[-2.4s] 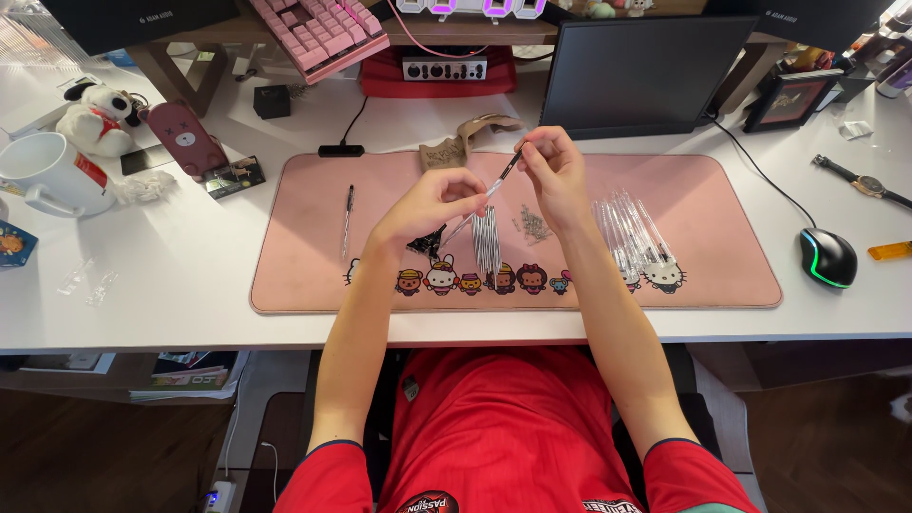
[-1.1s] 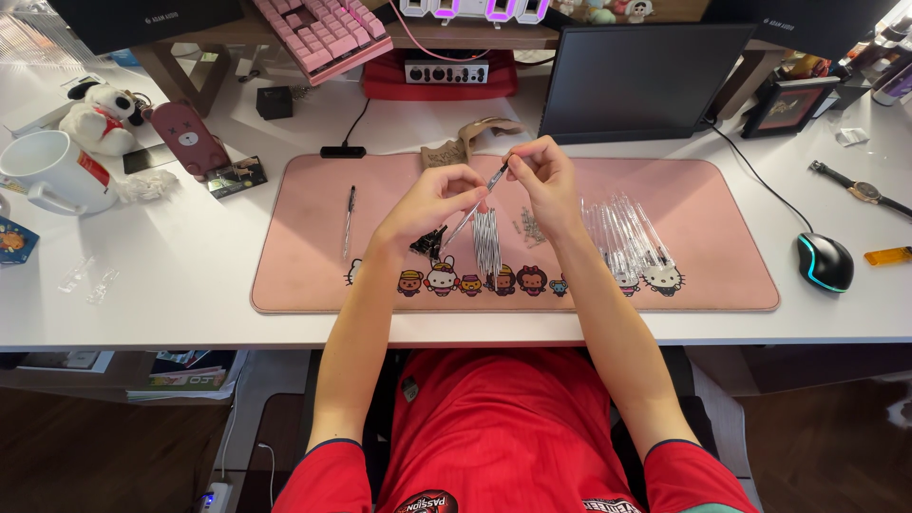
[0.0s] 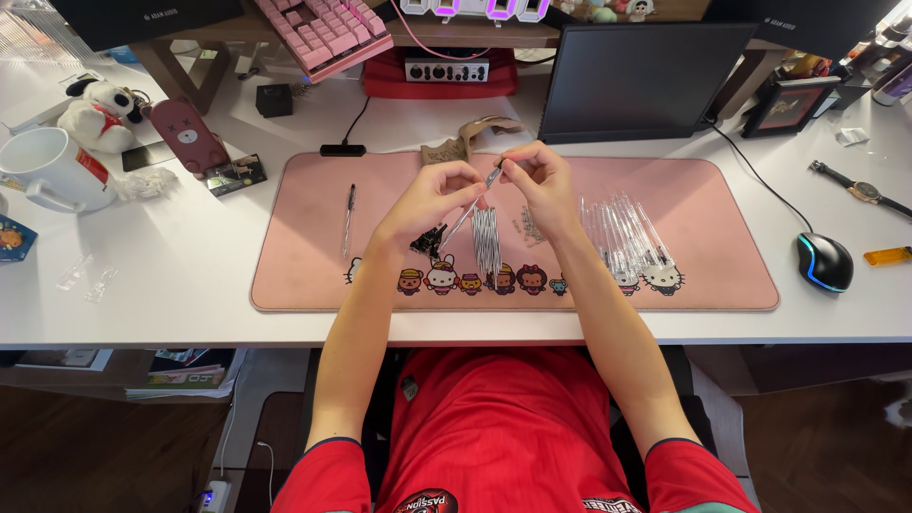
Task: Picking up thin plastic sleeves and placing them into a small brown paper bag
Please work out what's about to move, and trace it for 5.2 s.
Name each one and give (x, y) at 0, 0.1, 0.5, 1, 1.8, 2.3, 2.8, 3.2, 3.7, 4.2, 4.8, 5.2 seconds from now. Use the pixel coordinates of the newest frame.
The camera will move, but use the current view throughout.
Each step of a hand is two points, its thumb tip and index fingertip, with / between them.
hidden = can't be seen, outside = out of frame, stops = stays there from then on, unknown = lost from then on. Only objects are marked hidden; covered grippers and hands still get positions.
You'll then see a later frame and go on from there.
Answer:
clear pen with black cap: (472, 204) (471, 204) (470, 206) (486, 186) (499, 172) (499, 177) (501, 173) (505, 166) (505, 143) (463, 161) (497, 155) (501, 139)
left hand: (486, 192)/(489, 186) (488, 193)/(489, 187) (487, 190)/(489, 185) (483, 179)/(494, 184) (439, 139)/(500, 173) (488, 202)/(499, 178) (491, 203)/(500, 184) (488, 198)/(496, 183) (451, 151)/(467, 143) (458, 144)/(473, 142) (435, 136)/(486, 151) (422, 128)/(468, 127)
right hand: (505, 162)/(507, 159) (505, 163)/(506, 160) (501, 165)/(501, 161) (508, 157)/(516, 137) (540, 141)/(544, 136) (522, 146)/(524, 124) (509, 152)/(499, 160) (509, 152)/(496, 155) (538, 138)/(528, 139) (536, 155)/(486, 155) (539, 141)/(527, 144) (539, 141)/(529, 147)

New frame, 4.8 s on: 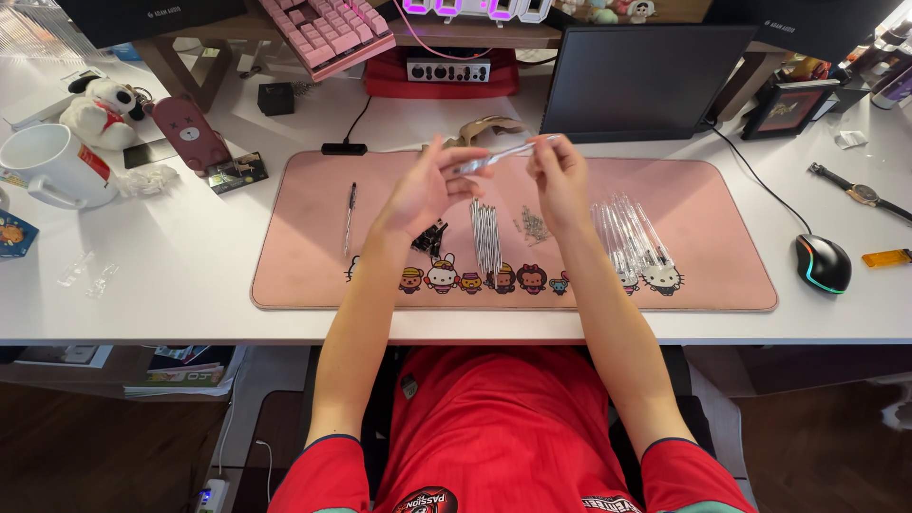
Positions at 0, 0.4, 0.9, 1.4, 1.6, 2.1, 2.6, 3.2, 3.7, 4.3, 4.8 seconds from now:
clear pen with black cap: (499, 155) (503, 140) (494, 147) (488, 157) (486, 158) (481, 155) (491, 186) (516, 148) (478, 148) (479, 163) (503, 182)
left hand: (437, 135)/(488, 151) (424, 128)/(471, 127) (433, 133)/(483, 133) (464, 148)/(490, 145) (468, 150)/(491, 148) (481, 159)/(491, 147) (493, 175)/(515, 187) (430, 128)/(485, 142) (471, 152)/(482, 141) (477, 165)/(489, 167) (489, 180)/(502, 188)
right hand: (541, 141)/(529, 145) (541, 141)/(530, 148) (526, 148)/(521, 158) (518, 153)/(515, 161) (517, 154)/(514, 163) (518, 154)/(512, 161) (523, 152)/(497, 141) (553, 135)/(540, 143) (508, 157)/(504, 163) (491, 181)/(493, 193) (520, 165)/(512, 160)

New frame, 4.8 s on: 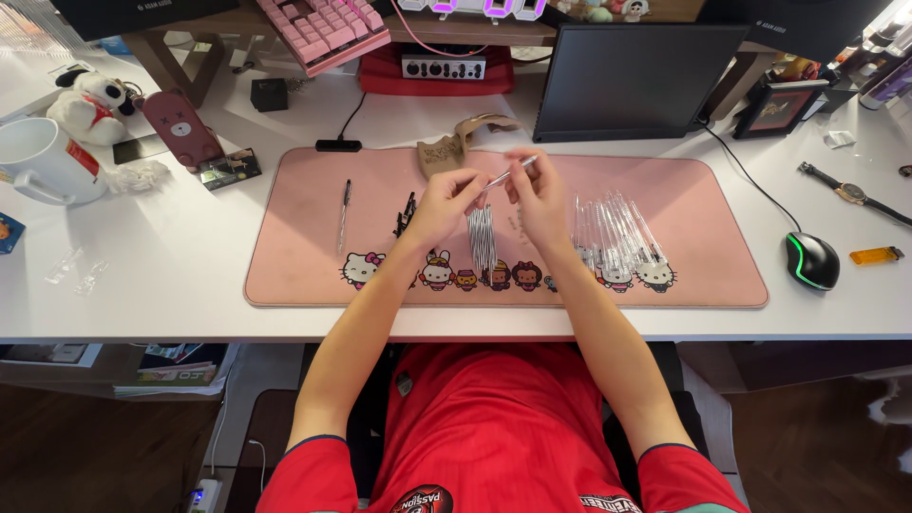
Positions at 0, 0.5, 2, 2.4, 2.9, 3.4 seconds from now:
clear pen with black cap: (499, 180) (518, 152) (462, 173) (479, 197) (517, 156) (476, 156)
left hand: (484, 178)/(497, 186) (415, 131)/(468, 141) (457, 161)/(452, 119) (481, 189)/(485, 147) (419, 135)/(484, 156) (471, 167)/(483, 150)
right hand: (516, 164)/(507, 158) (549, 144)/(542, 158) (541, 149)/(502, 165) (508, 170)/(488, 163) (552, 145)/(544, 146) (506, 172)/(508, 174)

